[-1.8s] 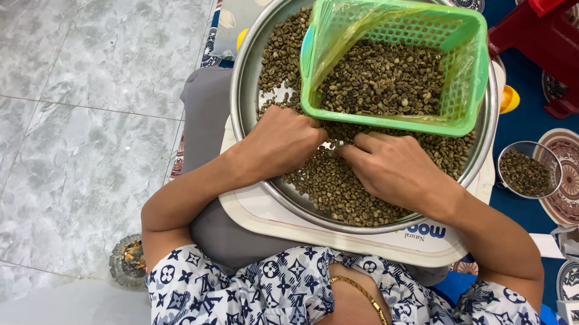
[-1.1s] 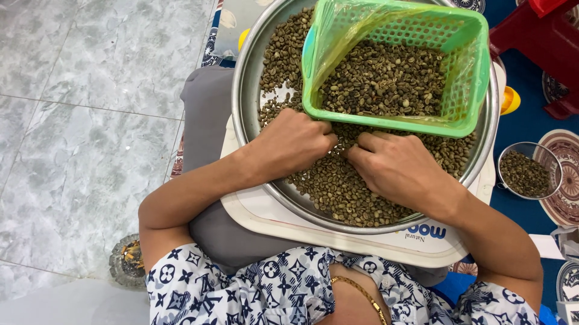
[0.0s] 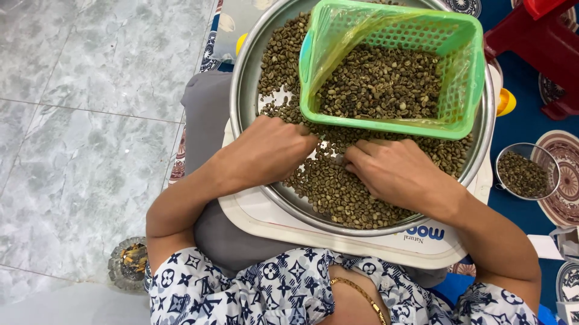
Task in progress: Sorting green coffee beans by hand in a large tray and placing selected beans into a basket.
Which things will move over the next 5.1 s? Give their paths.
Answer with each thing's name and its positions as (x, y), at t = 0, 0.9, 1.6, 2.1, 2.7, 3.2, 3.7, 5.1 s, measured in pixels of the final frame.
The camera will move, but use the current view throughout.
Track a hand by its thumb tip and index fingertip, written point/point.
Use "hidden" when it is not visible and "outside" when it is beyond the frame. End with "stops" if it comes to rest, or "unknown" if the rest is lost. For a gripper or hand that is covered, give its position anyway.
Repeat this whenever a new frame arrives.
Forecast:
left hand: (296, 145)/(303, 148) (295, 142)/(296, 149) (305, 144)/(307, 148) (311, 142)/(304, 148) (320, 113)/(311, 125) (282, 142)/(292, 143) (288, 134)/(295, 140) (316, 161)/(312, 169)
right hand: (355, 165)/(351, 161) (358, 154)/(358, 153) (360, 153)/(358, 150) (355, 158)/(355, 155) (334, 182)/(322, 167) (359, 173)/(356, 151) (353, 165)/(355, 164) (351, 155)/(349, 151)

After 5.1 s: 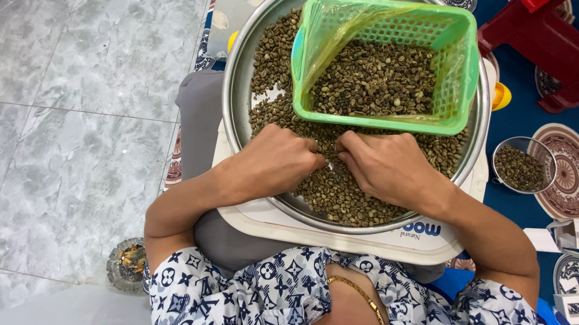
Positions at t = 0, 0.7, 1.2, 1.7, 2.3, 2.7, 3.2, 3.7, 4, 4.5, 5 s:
left hand: (310, 160)/(307, 167) (318, 159)/(308, 163) (308, 148)/(312, 152) (312, 150)/(315, 155) (328, 128)/(320, 123) (320, 155)/(319, 163) (307, 144)/(308, 153) (320, 161)/(319, 168) (310, 158)/(308, 162) (311, 148)/(310, 156) (305, 153)/(302, 161)
right hand: (345, 153)/(344, 148) (364, 139)/(360, 143) (359, 172)/(360, 174) (343, 176)/(341, 173) (338, 162)/(337, 161) (347, 162)/(342, 158) (334, 172)/(332, 172) (348, 168)/(347, 167) (348, 167)/(351, 167) (335, 172)/(336, 174) (328, 170)/(327, 170)

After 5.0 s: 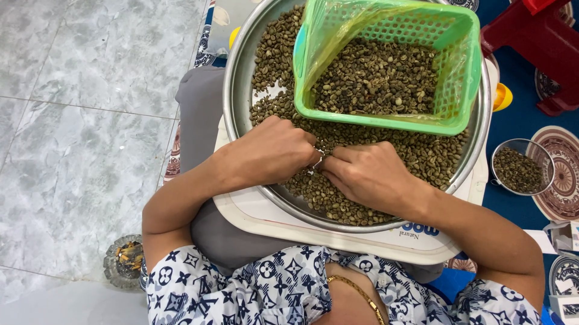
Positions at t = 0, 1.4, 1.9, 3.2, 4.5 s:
left hand: (306, 152)/(302, 160) (296, 147)/(304, 150) (300, 144)/(305, 153) (325, 105)/(326, 97) (301, 182)/(306, 181)
right hand: (328, 170)/(327, 170) (322, 167)/(321, 170) (365, 114)/(363, 113) (334, 166)/(334, 169) (344, 196)/(336, 181)

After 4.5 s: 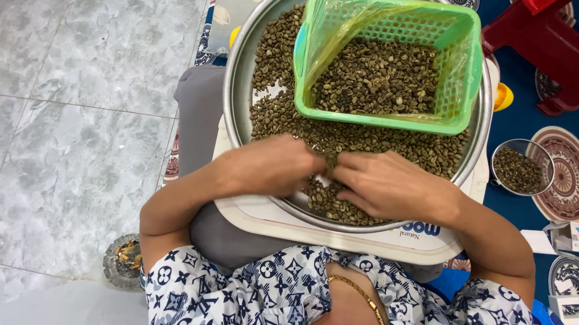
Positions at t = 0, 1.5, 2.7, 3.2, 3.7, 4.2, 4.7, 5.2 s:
pile of green coffee beans: (328, 190) (339, 184) (337, 181) (337, 181) (337, 182) (352, 191) (340, 180) (342, 182)
left hand: (301, 182)/(305, 181) (325, 156)/(324, 159) (300, 143)/(309, 147) (312, 145)/(308, 156) (322, 149)/(323, 152) (337, 180)/(368, 172) (284, 145)/(304, 157) (296, 159)/(323, 169)
right hand: (344, 196)/(336, 181) (354, 164)/(352, 157) (345, 160)/(343, 153) (352, 160)/(349, 157) (353, 165)/(349, 163) (380, 173)/(394, 163) (367, 159)/(358, 150) (368, 166)/(364, 156)

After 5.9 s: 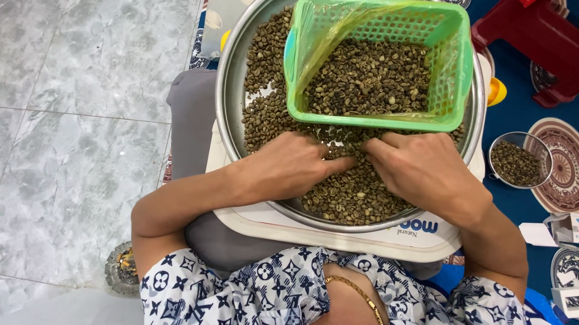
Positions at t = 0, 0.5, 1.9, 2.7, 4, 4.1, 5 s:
left hand: (321, 163)/(352, 155) (314, 142)/(326, 146) (320, 142)/(318, 146) (316, 142)/(321, 147) (307, 145)/(304, 150) (310, 147)/(305, 152) (296, 144)/(305, 143)
right hand: (371, 154)/(378, 151) (362, 153)/(356, 153) (359, 145)/(352, 147) (358, 143)/(354, 139) (347, 154)/(342, 152) (346, 152)/(341, 150) (351, 143)/(345, 140)

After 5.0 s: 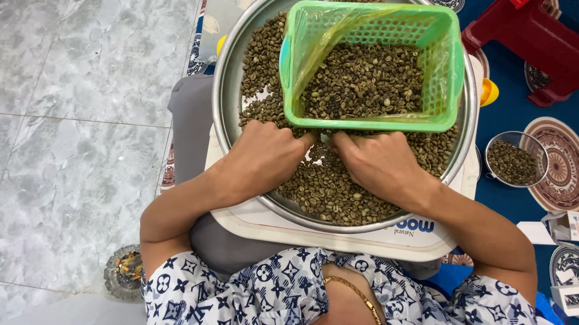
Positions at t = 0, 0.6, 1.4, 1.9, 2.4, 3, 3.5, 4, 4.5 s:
left hand: (292, 146)/(302, 145) (288, 144)/(292, 148) (300, 142)/(294, 149) (313, 156)/(307, 163) (296, 142)/(299, 149) (310, 149)/(306, 155) (314, 156)/(303, 162) (318, 156)/(314, 164) (318, 156)/(314, 164)
right hand: (347, 144)/(341, 141) (331, 165)/(334, 161) (348, 148)/(345, 151) (356, 144)/(350, 140) (353, 153)/(346, 156) (359, 145)/(351, 140) (373, 99)/(374, 95) (352, 161)/(344, 157) (349, 151)/(344, 147)

